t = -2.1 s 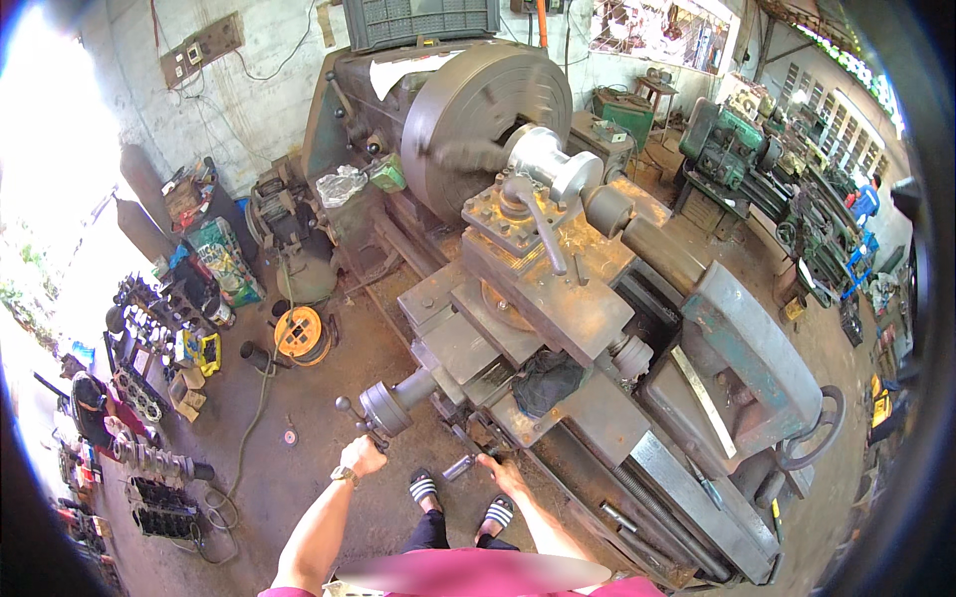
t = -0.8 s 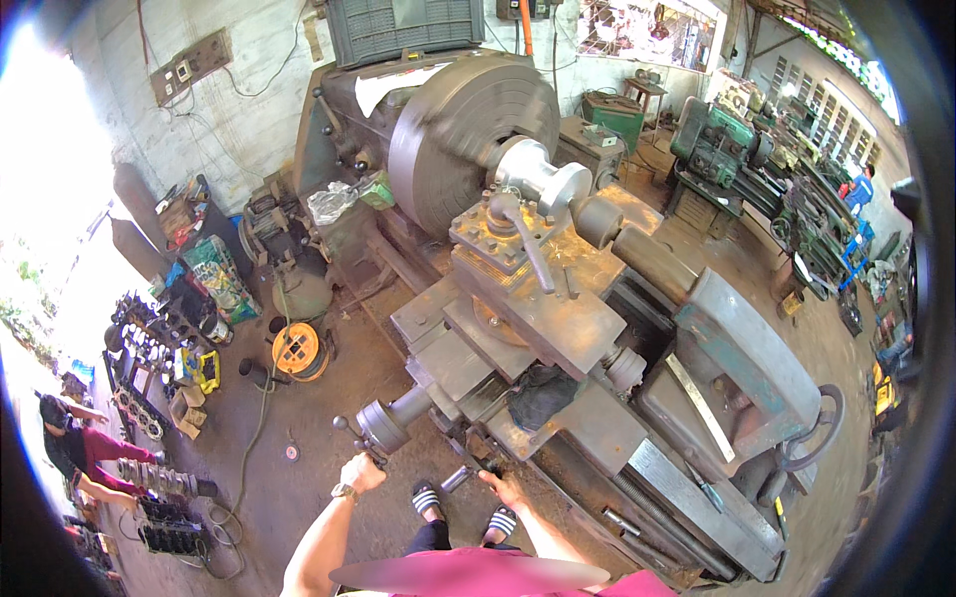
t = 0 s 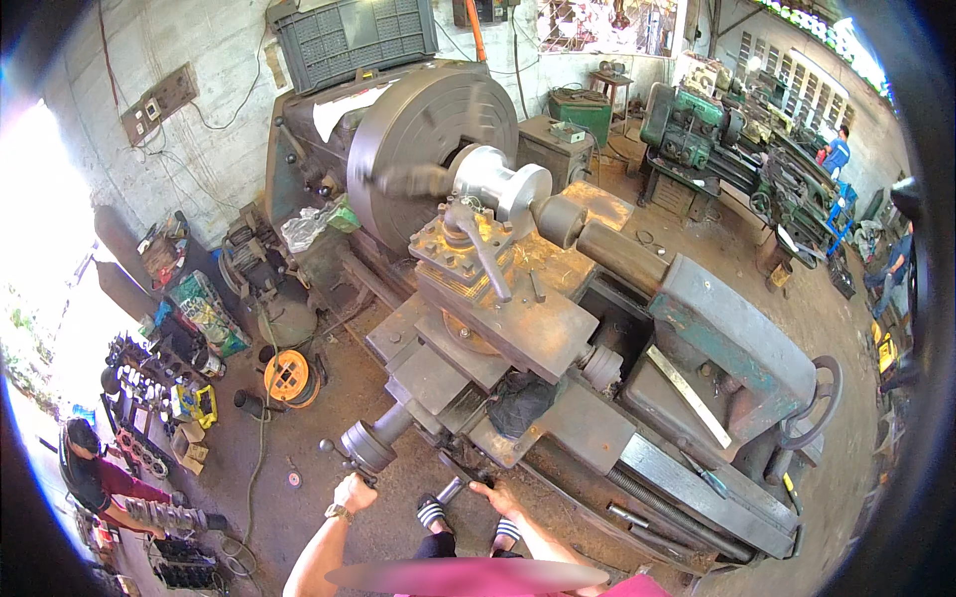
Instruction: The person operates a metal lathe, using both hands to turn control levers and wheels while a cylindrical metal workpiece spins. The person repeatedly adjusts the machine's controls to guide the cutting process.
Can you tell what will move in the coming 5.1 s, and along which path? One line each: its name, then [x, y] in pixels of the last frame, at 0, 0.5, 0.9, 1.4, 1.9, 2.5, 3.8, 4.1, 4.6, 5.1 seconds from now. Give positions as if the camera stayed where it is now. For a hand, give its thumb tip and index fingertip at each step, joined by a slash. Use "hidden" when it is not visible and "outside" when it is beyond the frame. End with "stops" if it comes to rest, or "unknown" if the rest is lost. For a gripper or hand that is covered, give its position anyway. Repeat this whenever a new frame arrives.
ball-ended metal crank with round dial: [350, 461] [359, 465] [382, 476] [386, 480] [364, 474] [346, 463] [352, 462] stops
dark carriage handwheel with steel handle: [463, 472] [467, 475] [491, 482] [498, 486] [477, 486] [459, 475] [466, 473] [465, 473] [471, 485] [468, 484]
left hand: [370, 490]/[363, 486] [376, 493]/[369, 491] [394, 501]/[388, 498] [395, 500]/[390, 505] [383, 496]/[378, 499] [369, 491]/[362, 481] [372, 489]/[365, 486] stops
right hand: [473, 485]/[477, 480] [478, 486]/[485, 493] [501, 495]/[500, 490] [501, 494]/[505, 496] [480, 490]/[493, 487] [464, 482]/[476, 481] [467, 479]/[478, 478] [468, 480]/[480, 483] [475, 526]/[480, 524] [429, 472]/[427, 473]

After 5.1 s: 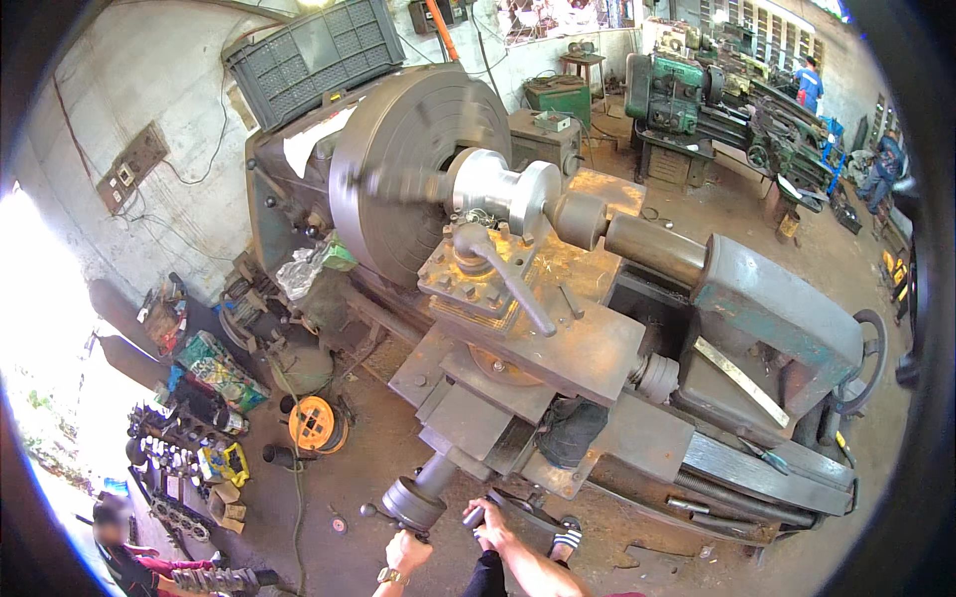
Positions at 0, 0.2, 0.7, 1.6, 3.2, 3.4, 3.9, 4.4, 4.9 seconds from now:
left hand: [424, 542]/[416, 538] [424, 546]/[417, 543] [425, 540]/[419, 538] [428, 542]/[418, 539] [376, 521]/[370, 526] [379, 524]/[373, 529] [378, 519]/[367, 523] [396, 520]/[390, 520] [391, 513]/[384, 514]
right hand: [478, 505]/[477, 507] [526, 546]/[525, 543] [531, 541]/[530, 542] [548, 524]/[553, 519] [537, 533]/[545, 537] [538, 535]/[546, 537] [535, 529]/[547, 527] [520, 516]/[542, 526] [534, 533]/[540, 527]

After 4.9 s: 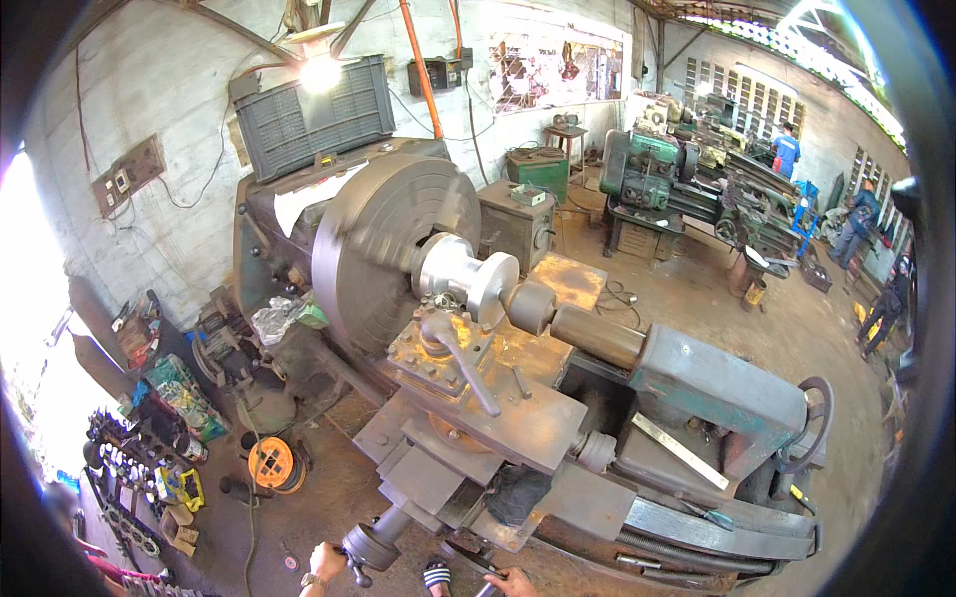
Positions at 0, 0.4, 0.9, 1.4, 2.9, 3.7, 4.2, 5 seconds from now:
right hand: [482, 581]/[489, 577] [477, 573]/[482, 570] [473, 572]/[484, 578] [466, 567]/[478, 568] [474, 568]/[482, 561] [466, 567]/[483, 566] [462, 565]/[478, 562] [479, 567]/[485, 560]

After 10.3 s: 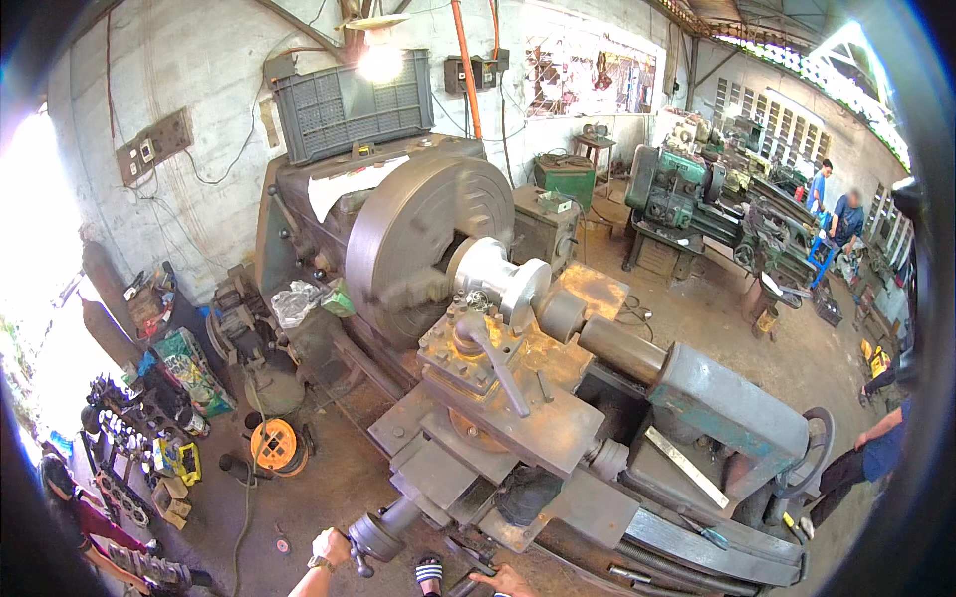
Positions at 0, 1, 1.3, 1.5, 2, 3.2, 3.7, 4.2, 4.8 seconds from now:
ball-ended metal crank with round dial: [361, 549] [359, 547] [359, 546] [360, 547] [360, 546] [360, 543] [380, 540] [376, 540] [366, 543]
right hand: [474, 579]/[484, 568] [471, 575]/[475, 565] [469, 575]/[478, 567] [467, 575]/[476, 568] [464, 573]/[475, 567] [464, 568]/[484, 562] [485, 559]/[496, 560] [486, 564]/[501, 569] [472, 567]/[489, 573]

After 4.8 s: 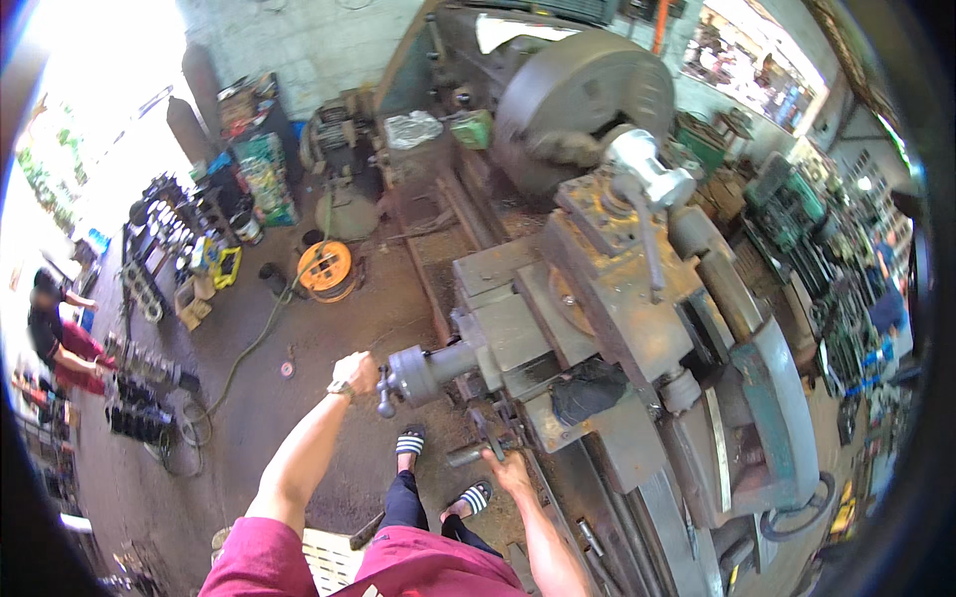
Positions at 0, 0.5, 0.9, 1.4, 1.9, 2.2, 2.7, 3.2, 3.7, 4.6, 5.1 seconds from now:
ball-ended metal crank with round dial: [390, 384] [381, 381] [372, 378] [359, 369] [354, 365] [358, 368] [379, 379] stops
left hand: [370, 377]/[365, 376] [366, 375]/[361, 374] [365, 371]/[359, 369] [357, 369]/[351, 359] [350, 368]/[345, 359] [357, 374]/[358, 361] [426, 383]/[418, 334] [481, 447]/[462, 426] [486, 422]/[463, 406] [487, 422]/[471, 420] [484, 418]/[471, 419]
right hand: [483, 452]/[492, 467] [478, 449]/[485, 456] [474, 447]/[482, 458] [473, 443]/[475, 446] [464, 436]/[471, 437] [469, 444]/[475, 441] [472, 447]/[480, 448] [475, 448]/[482, 454] [748, 470]/[748, 468] [815, 437]/[814, 440] [813, 434]/[814, 434]

